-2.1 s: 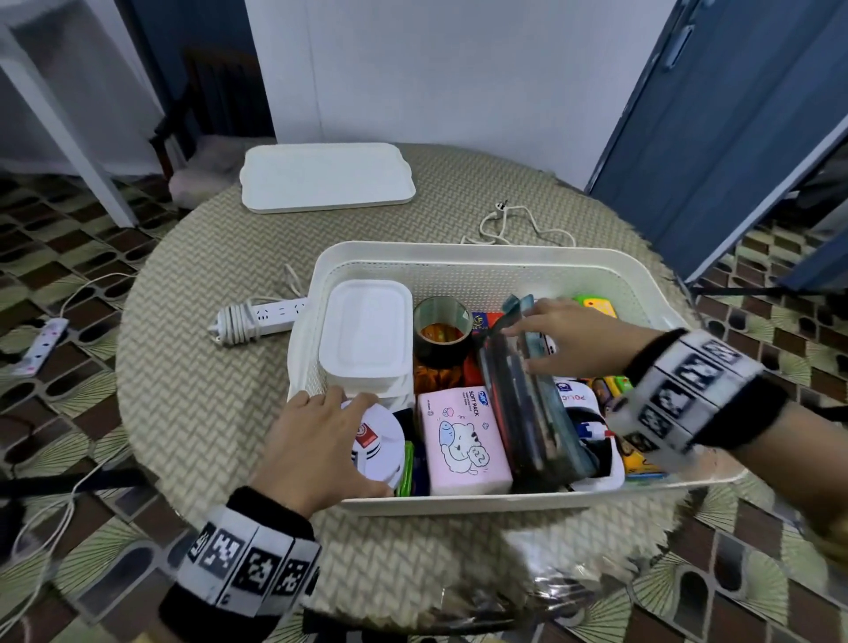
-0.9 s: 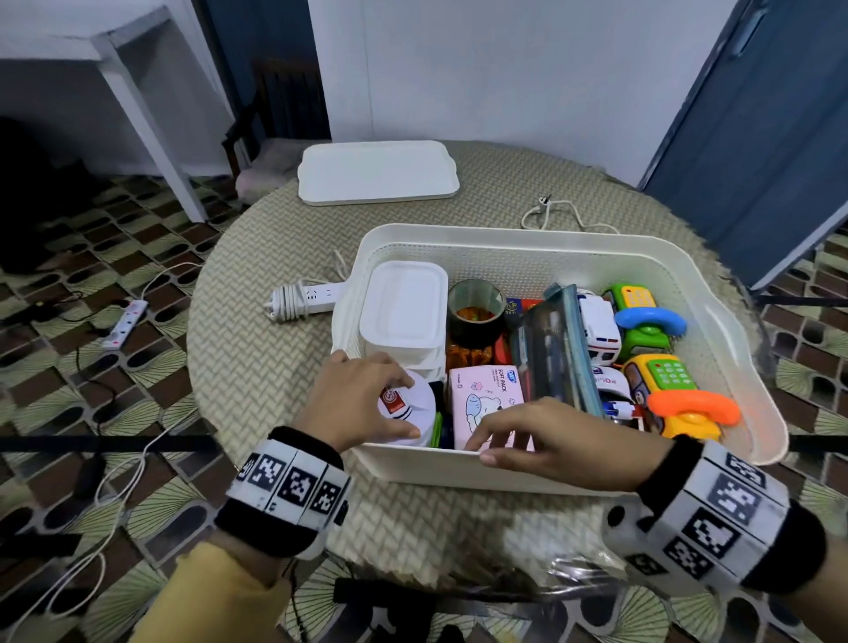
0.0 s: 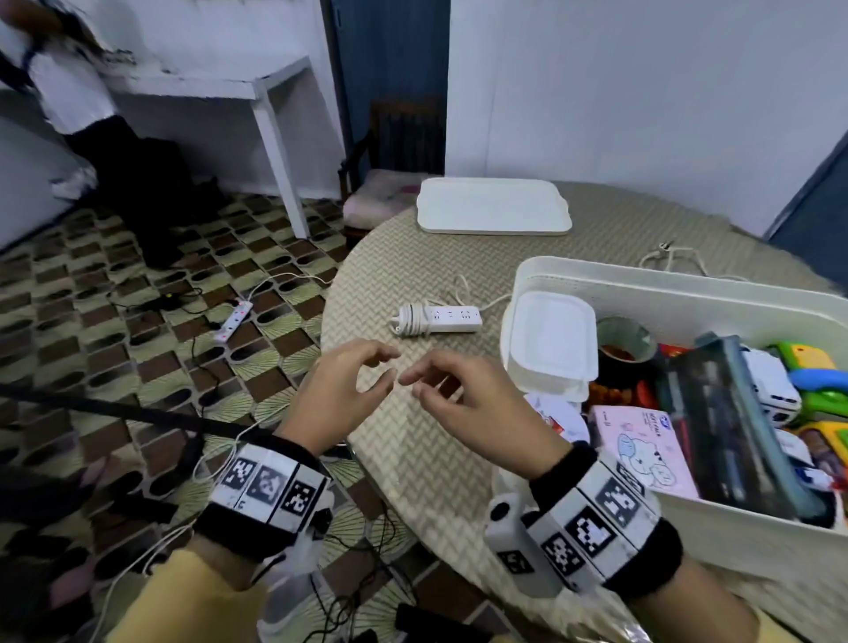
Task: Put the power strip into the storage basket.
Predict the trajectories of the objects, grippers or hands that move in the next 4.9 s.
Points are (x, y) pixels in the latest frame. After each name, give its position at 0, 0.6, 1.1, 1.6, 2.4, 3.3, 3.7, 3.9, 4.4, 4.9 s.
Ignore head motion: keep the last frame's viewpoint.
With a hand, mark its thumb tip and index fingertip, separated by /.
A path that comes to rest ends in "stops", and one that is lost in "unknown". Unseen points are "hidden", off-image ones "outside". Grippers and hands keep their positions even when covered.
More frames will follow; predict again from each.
white power strip with coiled cord: (437, 320) (437, 320) (437, 320) (431, 318) (420, 250) (419, 156) (428, 143) (430, 92) (420, 76) (444, 123)
left hand: (397, 376)/(402, 358) (320, 397)/(329, 389) (381, 338)/(382, 319) (413, 335)/(412, 302) (402, 265)/(414, 213) (403, 145)/(427, 138) (416, 183)/(431, 125) (414, 136)/(418, 91) (409, 127)/(411, 76) (450, 156)/(463, 79)
right hand: (416, 384)/(403, 384) (393, 401)/(383, 399) (426, 339)/(429, 336) (448, 337)/(451, 308) (414, 267)/(441, 247) (396, 176)/(442, 144) (413, 158)/(448, 103) (426, 122)/(499, 53) (431, 152)/(435, 157) (461, 105)/(493, 102)

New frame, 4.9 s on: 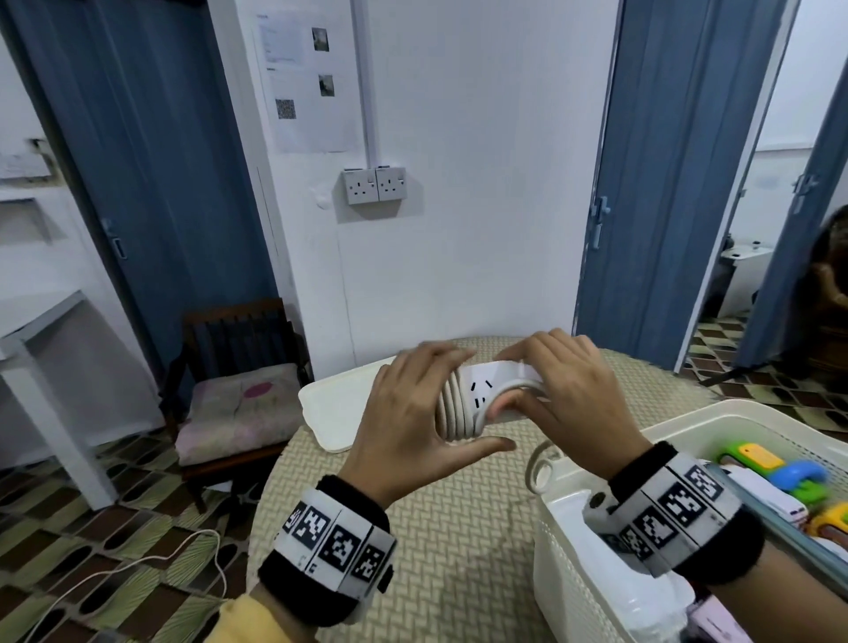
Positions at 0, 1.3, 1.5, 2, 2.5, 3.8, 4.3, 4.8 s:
white power strip with coiled cord: (466, 399) (445, 321) (418, 328) (452, 388) (434, 390) (416, 348) (437, 402) (412, 376)
left hand: (507, 441)/(471, 352) (424, 337)/(418, 290) (404, 336)/(388, 310) (482, 420)/(449, 345) (463, 403)/(435, 353) (437, 384)/(396, 327) (468, 439)/(436, 369) (431, 393)/(405, 342)
right hand: (493, 383)/(508, 364) (458, 421)/(458, 408) (462, 431)/(458, 418) (475, 363)/(472, 343) (465, 358)/(458, 346) (471, 364)/(465, 356) (458, 372)/(457, 369) (469, 375)/(488, 310)

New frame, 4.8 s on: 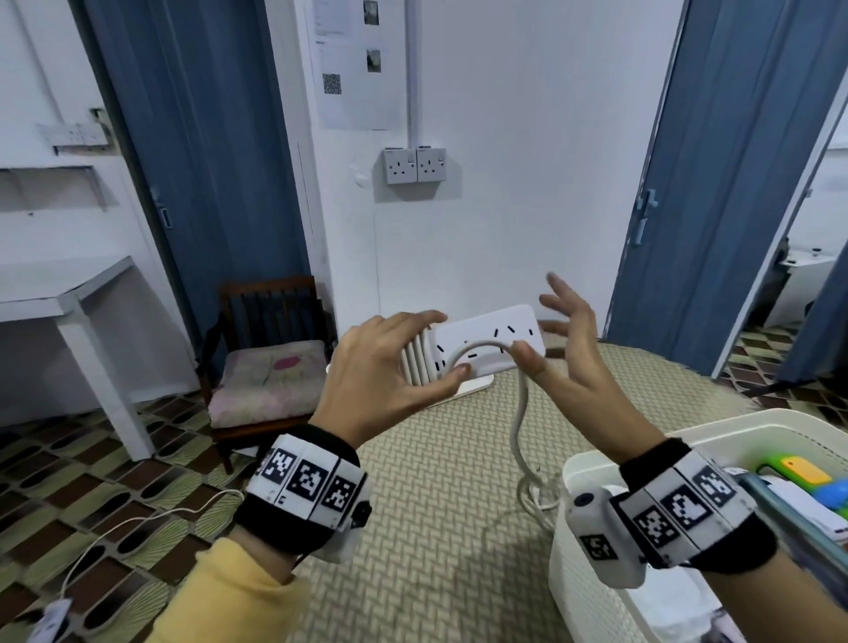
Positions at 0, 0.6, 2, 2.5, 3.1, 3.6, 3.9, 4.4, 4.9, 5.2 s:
white power strip with coiled cord: (450, 350) (448, 344) (462, 377) (417, 349) (452, 334) (421, 359) (437, 376) (435, 368) (406, 358) (424, 336)
left hand: (469, 368)/(445, 317) (447, 348)/(440, 289) (501, 410)/(467, 348) (444, 366)/(419, 319) (456, 339)/(456, 286) (467, 403)/(431, 332) (471, 409)/(445, 349) (465, 382)/(439, 339) (426, 363)/(416, 322) (427, 324)/(431, 277)
right hand: (509, 353)/(532, 290) (540, 313)/(545, 305) (491, 331)/(498, 347) (534, 414)/(527, 385) (483, 398)/(477, 381) (488, 364)/(475, 363) (479, 349)/(471, 333) (487, 336)/(492, 311) (541, 338)/(544, 326) (465, 389)/(462, 373)

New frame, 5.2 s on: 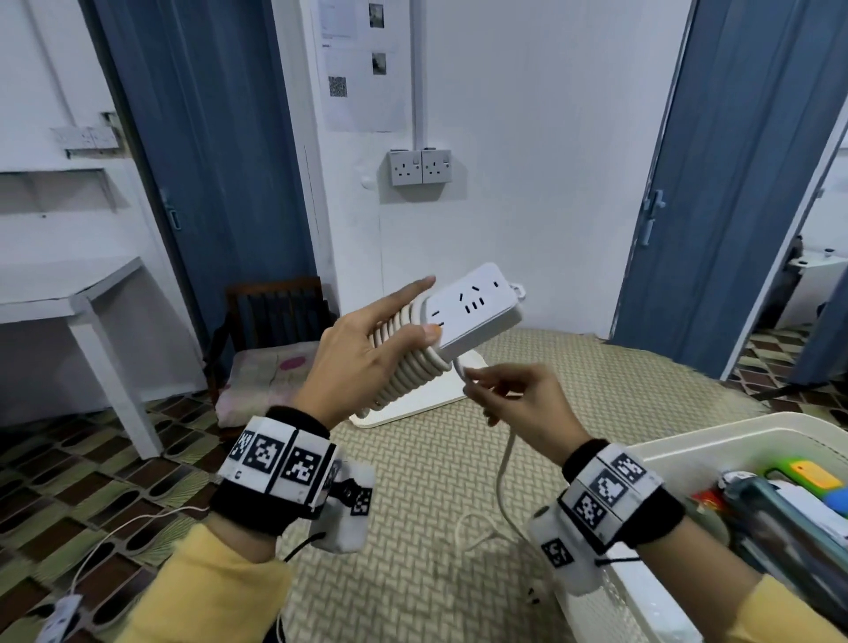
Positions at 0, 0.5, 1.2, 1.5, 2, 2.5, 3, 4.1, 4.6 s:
white power strip with coiled cord: (427, 338) (397, 351) (423, 389) (384, 363) (362, 328) (356, 355) (368, 387) (407, 387) (404, 386)
left hand: (429, 326)/(434, 279) (424, 354)/(397, 320) (463, 403)/(428, 361) (410, 360)/(386, 337) (388, 322)/(354, 311) (389, 350)/(351, 336) (394, 379)/(384, 352) (452, 432)/(423, 352) (447, 401)/(415, 355)
right hand: (467, 391)/(464, 375) (478, 401)/(468, 398) (463, 368)/(455, 356) (493, 435)/(473, 402) (393, 576)/(383, 542) (344, 499)/(348, 483) (467, 351)/(465, 344) (444, 381)/(446, 359) (457, 370)/(457, 345)

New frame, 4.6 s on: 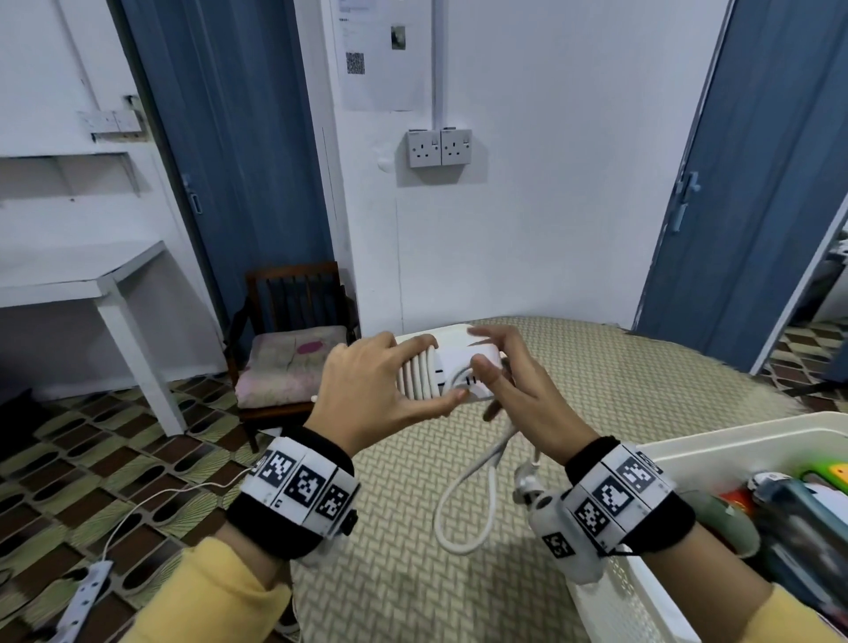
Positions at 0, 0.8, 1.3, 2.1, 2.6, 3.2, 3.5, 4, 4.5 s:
white power strip with coiled cord: (417, 375) (279, 402) (348, 387) (384, 371) (400, 358) (413, 378) (425, 379) (399, 370) (430, 366)
left hand: (461, 392)/(429, 343) (324, 393)/(287, 380) (384, 377)/(355, 361) (424, 361)/(396, 342) (424, 334)/(420, 310) (464, 416)/(432, 338) (482, 413)/(440, 340) (438, 371)/(420, 338) (458, 371)/(462, 304)
right hand: (473, 359)/(473, 333) (598, 369)/(589, 352) (527, 405)/(500, 412) (467, 375)/(462, 395) (465, 404)/(456, 394) (454, 359)/(453, 344) (466, 339)/(469, 343) (506, 374)/(508, 362) (490, 346)/(498, 344)

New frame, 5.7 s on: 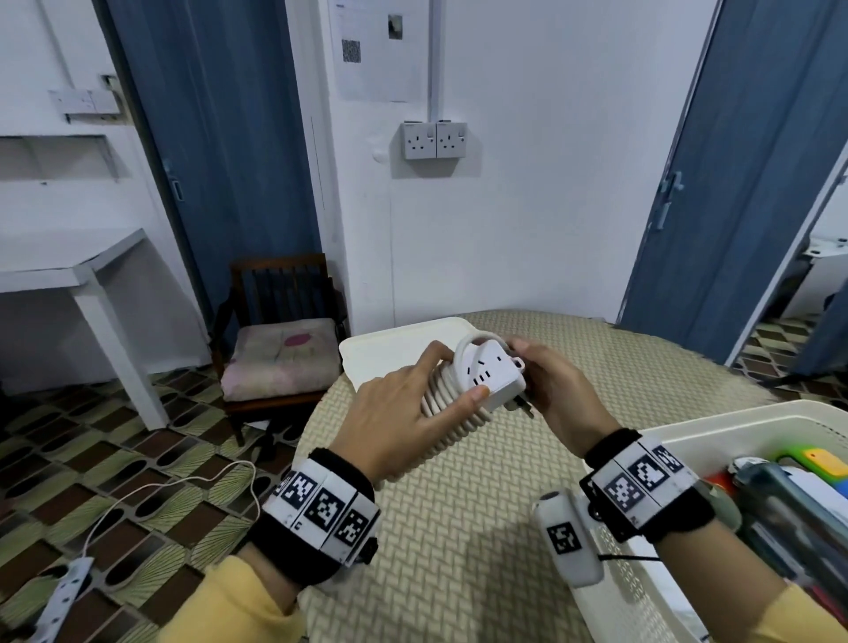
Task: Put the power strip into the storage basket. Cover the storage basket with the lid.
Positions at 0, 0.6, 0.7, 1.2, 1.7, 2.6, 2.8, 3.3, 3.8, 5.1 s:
white power strip with coiled cord: (450, 390) (520, 423) (560, 444) outside (809, 623) (819, 631) outside outside hidden hidden
left hand: (483, 394)/(459, 365) (509, 368)/(518, 380) (555, 383)/(570, 401) (684, 503)/(662, 458) (679, 541)/(651, 501) (662, 570)/(649, 532) (606, 576)/(603, 538) outside/(394, 606) outside (286, 440)/(289, 438)
right hand: (511, 341)/(483, 347) (524, 418)/(548, 390) (548, 446)/(595, 408) (819, 557)/outside (786, 608)/(827, 550) (804, 595)/(815, 605) (784, 584)/(771, 562) outside/(418, 608) outside (357, 462)/(366, 456)

